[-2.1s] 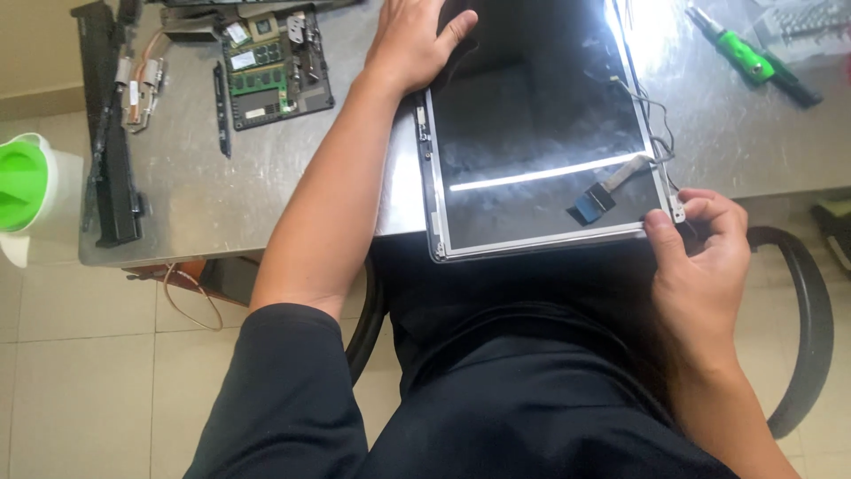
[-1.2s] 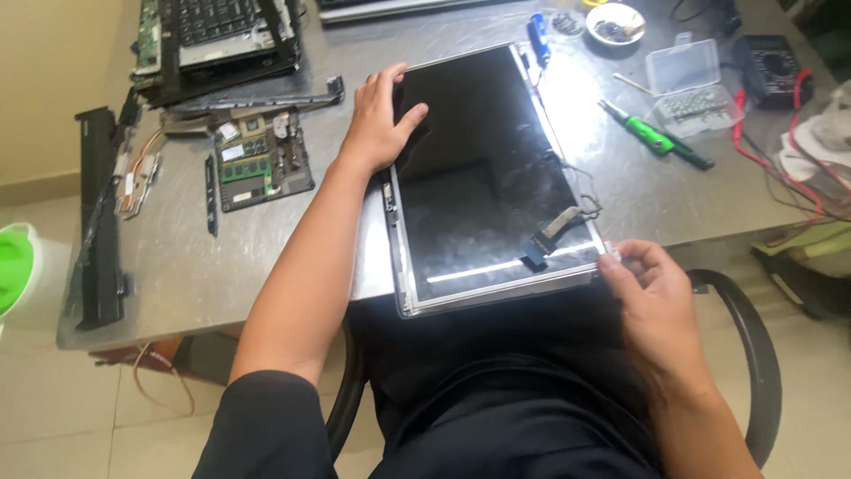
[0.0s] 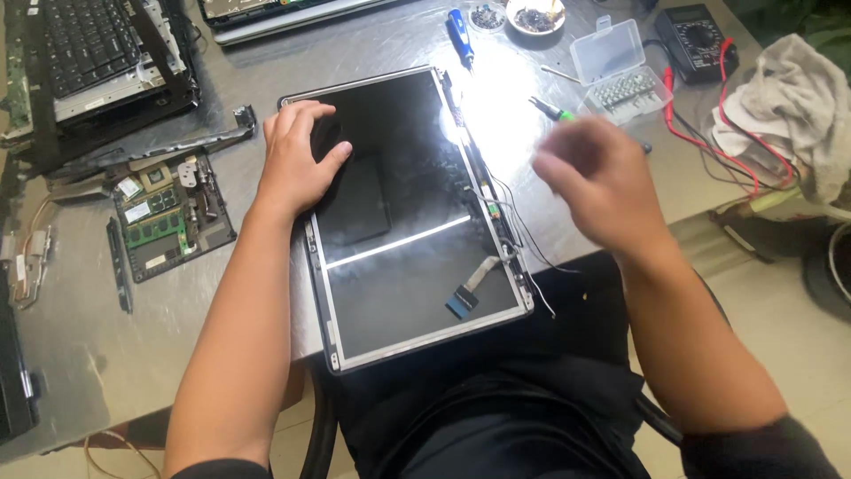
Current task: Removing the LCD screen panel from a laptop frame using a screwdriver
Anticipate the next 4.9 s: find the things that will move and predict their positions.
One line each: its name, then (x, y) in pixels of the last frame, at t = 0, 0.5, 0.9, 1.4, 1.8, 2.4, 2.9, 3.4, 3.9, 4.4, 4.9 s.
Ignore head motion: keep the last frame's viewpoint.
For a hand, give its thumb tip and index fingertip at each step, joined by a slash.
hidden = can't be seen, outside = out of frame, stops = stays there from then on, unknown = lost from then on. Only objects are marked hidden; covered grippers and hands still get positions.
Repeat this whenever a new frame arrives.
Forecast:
laptop LCD screen in its lid frame: (396, 208) (401, 223) (398, 227) (401, 226) (400, 226) (404, 211) (411, 210) (398, 201) (403, 215) stops
blue and grey screwdriver: (461, 45) (461, 45) (461, 45) (461, 45) (461, 45) (461, 45) (461, 45) (461, 45) (461, 45) outside outside
left hand: (350, 151)/(333, 111) (350, 150)/(338, 113) (350, 146)/(340, 112) (343, 133)/(329, 97) (345, 133)/(334, 100) (274, 106)/(249, 75) (255, 132)/(254, 79) (242, 91)/(230, 64) (248, 88)/(229, 63) (321, 126)/(319, 102) (333, 131)/(331, 111)
right hand: (525, 157)/(538, 146) (466, 107)/(473, 100) (466, 98)/(483, 99) (475, 87)/(483, 81) (480, 79)/(478, 70) (456, 87)/(465, 82) (463, 84)/(465, 78) outside (457, 25)/(463, 11) (480, 12)/outside outside

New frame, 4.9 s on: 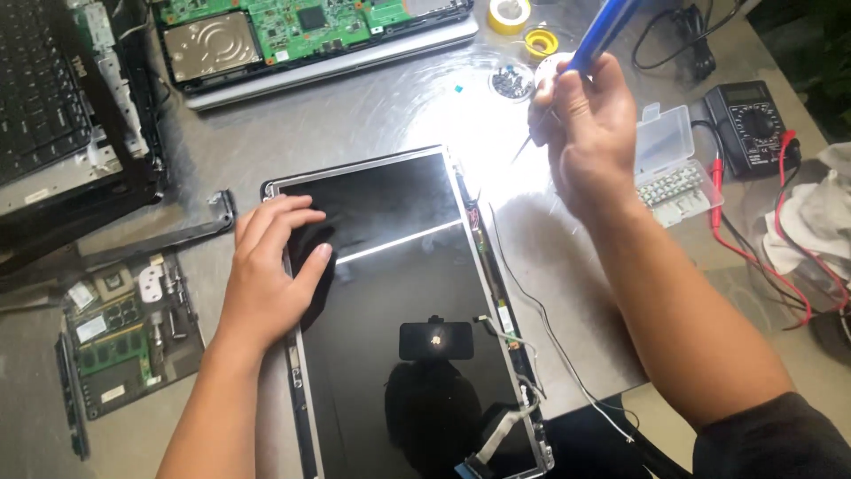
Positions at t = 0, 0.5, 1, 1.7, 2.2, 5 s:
blue and grey screwdriver: (585, 56) (553, 93) (551, 98) (552, 109) (551, 112) (600, 312)
left hand: (323, 246)/(321, 221) (334, 250)/(333, 223) (339, 251)/(332, 217) (344, 255)/(329, 211) (348, 255)/(333, 215) (369, 183)/(349, 168)
right hand: (566, 71)/(568, 70) (527, 106)/(539, 99) (515, 100)/(530, 108) (527, 107)/(532, 115) (532, 106)/(531, 112) (573, 346)/(566, 311)

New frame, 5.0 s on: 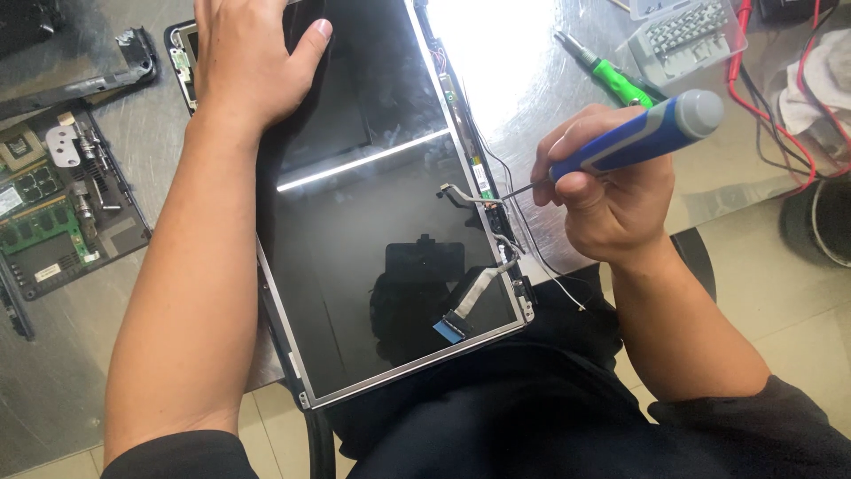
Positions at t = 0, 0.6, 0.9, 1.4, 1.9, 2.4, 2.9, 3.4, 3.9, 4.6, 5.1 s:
blue and grey screwdriver: (598, 154) (566, 176) (572, 142) (554, 128) (548, 145) (542, 141) (527, 131) (526, 125) (530, 126) (524, 120) (526, 120)
left hand: (323, 24)/(296, 2) (318, 28)/outside (318, 25)/outside (435, 27)/outside (561, 141)/(582, 82) (552, 120)/(604, 73) (565, 132)/(590, 80) (569, 131)/(588, 59) (571, 125)/(593, 65) (569, 132)/(586, 62) (569, 126)/(581, 52)
right hand: (567, 180)/(560, 150) (523, 207)/(517, 153) (534, 181)/(544, 140) (529, 171)/(525, 121) (491, 185)/(524, 193) (504, 177)/(490, 185) (497, 179)/(499, 177) (491, 187)/(515, 184) (486, 182)/(532, 185) (492, 191)/(484, 184) (489, 209)/(492, 201)

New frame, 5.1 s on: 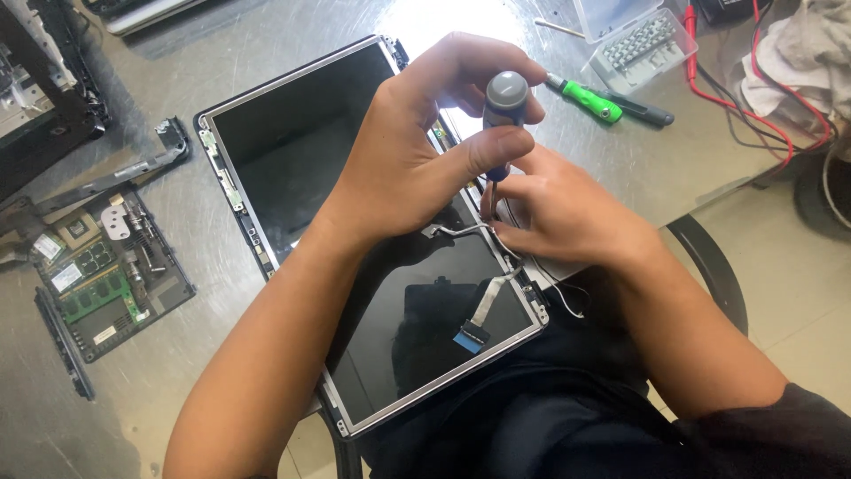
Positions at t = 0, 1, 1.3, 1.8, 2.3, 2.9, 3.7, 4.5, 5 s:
blue and grey screwdriver: (500, 137) (315, 57) (332, 57) (332, 48) (333, 48) (342, 53) (437, 19) (425, 29) (419, 41)
left hand: (534, 136)/(533, 80) (264, 23)/(264, 10) (284, 39)/(283, 48) (307, 53)/(287, 60) (313, 52)/(290, 51) (328, 33)/(271, 19) (400, 86)/(380, 63) (406, 88)/(389, 63) (384, 57)/(376, 30)
right hand: (492, 224)/(493, 216) (569, 52)/(571, 52) outside outside outside (422, 71)/(398, 57) (423, 109)/(431, 93) (420, 102)/(433, 86) (418, 110)/(427, 95)

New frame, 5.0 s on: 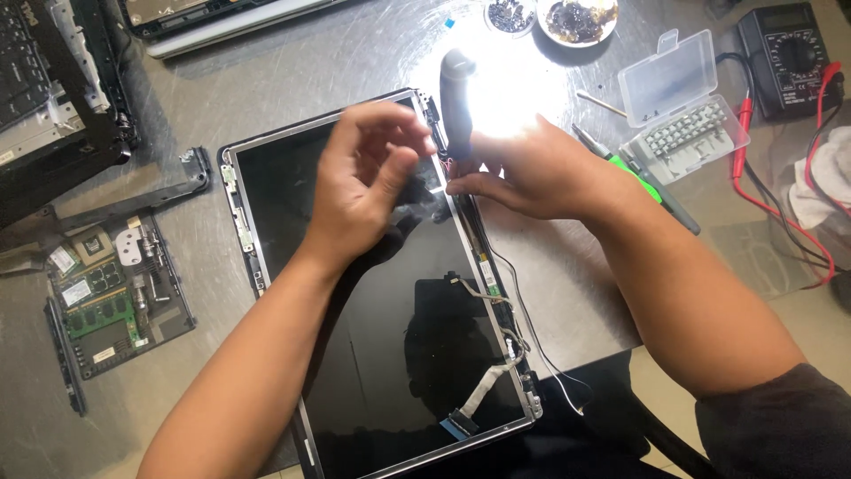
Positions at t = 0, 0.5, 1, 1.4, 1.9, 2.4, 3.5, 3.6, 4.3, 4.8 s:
left hand: (416, 151)/(413, 117) (447, 118)/(465, 60) (438, 76)/(476, 46) (469, 99)/(494, 52) (472, 116)/(476, 71) (450, 115)/(465, 82) (448, 111)/(429, 70) (436, 100)/(459, 42) (463, 118)/(454, 78) (474, 125)/(445, 78)

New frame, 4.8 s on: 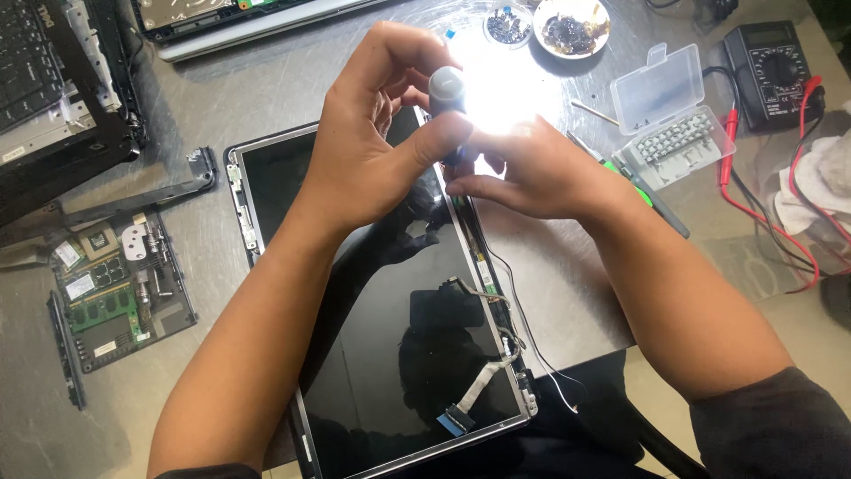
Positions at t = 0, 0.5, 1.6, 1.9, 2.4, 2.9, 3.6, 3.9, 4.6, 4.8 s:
left hand: (471, 121)/(444, 79) (433, 100)/(462, 44) (467, 121)/(438, 80) (449, 105)/(486, 67) (457, 112)/(456, 79) (462, 118)/(456, 79) (460, 117)/(456, 81) (465, 119)/(457, 92) (464, 118)/(455, 86) (453, 112)/(445, 76)
right hand: (449, 191)/(462, 179) (451, 191)/(461, 171) (451, 198)/(464, 175) (452, 193)/(465, 180) (454, 192)/(454, 188) (455, 195)/(449, 188) (455, 193)/(451, 184) (455, 198)/(456, 168) (467, 207)/(466, 195) (470, 206)/(468, 190)

